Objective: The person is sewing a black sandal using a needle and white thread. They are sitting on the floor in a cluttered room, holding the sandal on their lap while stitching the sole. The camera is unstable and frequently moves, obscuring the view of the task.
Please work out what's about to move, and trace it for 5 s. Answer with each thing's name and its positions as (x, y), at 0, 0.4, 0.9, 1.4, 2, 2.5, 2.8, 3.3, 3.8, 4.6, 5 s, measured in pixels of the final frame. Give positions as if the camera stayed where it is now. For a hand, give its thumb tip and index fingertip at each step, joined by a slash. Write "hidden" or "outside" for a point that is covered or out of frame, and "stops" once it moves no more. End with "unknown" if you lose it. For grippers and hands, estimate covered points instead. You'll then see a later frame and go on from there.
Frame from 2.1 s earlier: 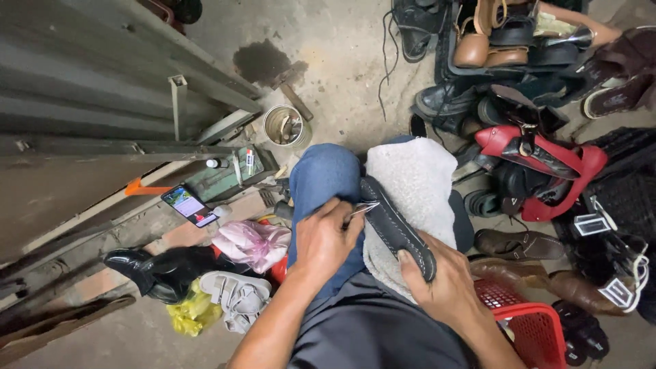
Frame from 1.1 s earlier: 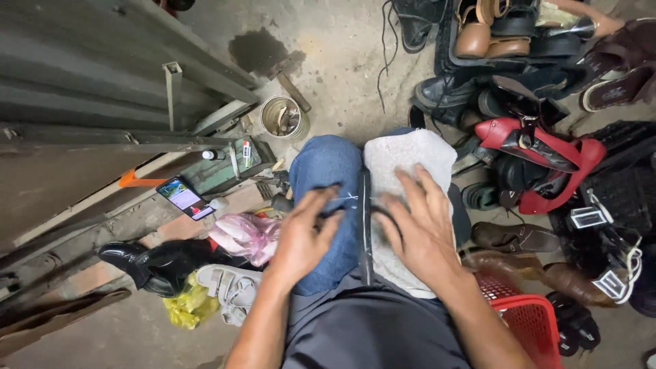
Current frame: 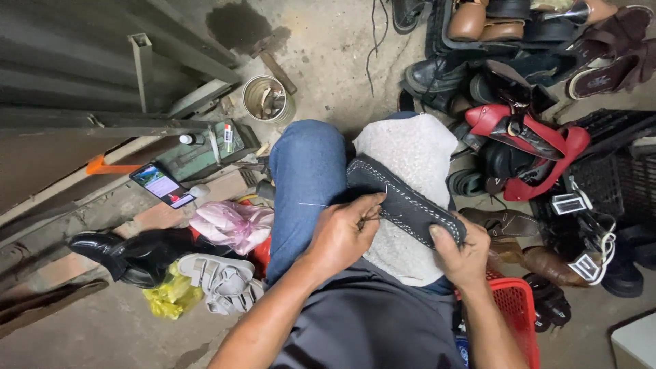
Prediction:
black sandal with white stitching: (405, 204) (408, 200) (407, 199) (400, 210) (367, 218) (367, 218) (367, 218) (367, 218) (367, 218) (386, 213) (396, 208)
sewing awl needle: (375, 205) (379, 188) (386, 187) (375, 192) (352, 191) (356, 192) (359, 192) (323, 206) (316, 212) (350, 228) (363, 195)
white thread: (313, 205) (312, 203) (312, 203) (343, 200) (379, 197) (381, 197) (380, 191) (346, 198) (340, 200) (363, 206) (377, 189)
left hand: (373, 214)/(383, 198) (365, 215)/(376, 191) (366, 214)/(384, 194) (350, 213)/(370, 196) (343, 194)/(355, 191) (347, 192)/(361, 193) (353, 194)/(355, 199) (340, 213)/(313, 211) (325, 220)/(313, 228) (357, 232)/(353, 235) (372, 197)/(373, 194)
right hand: (432, 231)/(433, 240) (440, 212)/(438, 230) (438, 214)/(438, 231) (407, 243)/(414, 211) (413, 235)/(416, 224) (395, 225)/(390, 222) (393, 202)/(380, 191) (395, 208)/(388, 180) (420, 251)/(421, 250) (397, 243)/(397, 208) (404, 233)/(401, 210)

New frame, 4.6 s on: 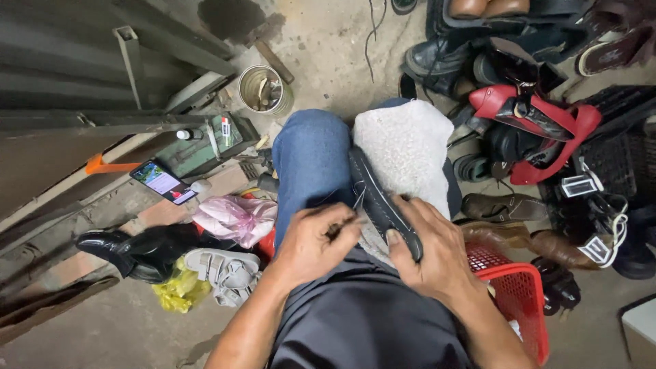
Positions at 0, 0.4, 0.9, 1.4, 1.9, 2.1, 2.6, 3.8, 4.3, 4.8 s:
black sandal with white stitching: (383, 205) (393, 200) (367, 214) (374, 210) (380, 209) (385, 210) (388, 206) (412, 195) (406, 200) (373, 209)
sewing awl needle: (346, 221) (359, 188) (263, 207) (356, 203) (360, 198) (364, 202) (370, 197) (400, 186) (389, 188) (349, 193)
white thread: (360, 199) (374, 182) (320, 197) (303, 201) (304, 201) (313, 205) (307, 201) (318, 201) (352, 197) (386, 193)
left hand: (354, 225)/(350, 229) (369, 189)/(370, 186) (270, 219)/(264, 211) (350, 218)/(357, 198) (356, 214)/(361, 194) (362, 211)/(368, 196) (365, 212)/(372, 197) (383, 210)/(398, 193) (359, 209)/(384, 195) (337, 206)/(350, 191)
right hand: (395, 236)/(394, 200) (402, 225)/(399, 202) (481, 219)/(485, 227) (375, 287)/(392, 201) (500, 188)/(508, 176) (425, 202)/(433, 174) (459, 223)/(450, 241) (433, 211)/(436, 223) (413, 223)/(419, 203) (375, 259)/(388, 207)

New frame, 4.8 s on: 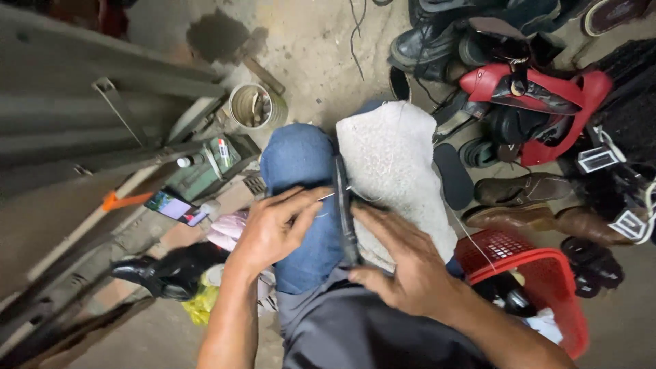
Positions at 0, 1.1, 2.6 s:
black sandal with white stitching: (344, 212) (346, 233) (383, 208)
sewing awl needle: (325, 197) (321, 218) (316, 225)
white thread: (356, 194) (353, 214) (350, 197)
left hand: (314, 211)/(326, 194) (331, 229)/(316, 225) (321, 227)/(322, 220)
right hand: (351, 262)/(359, 208) (368, 235)/(355, 201) (398, 239)/(402, 212)

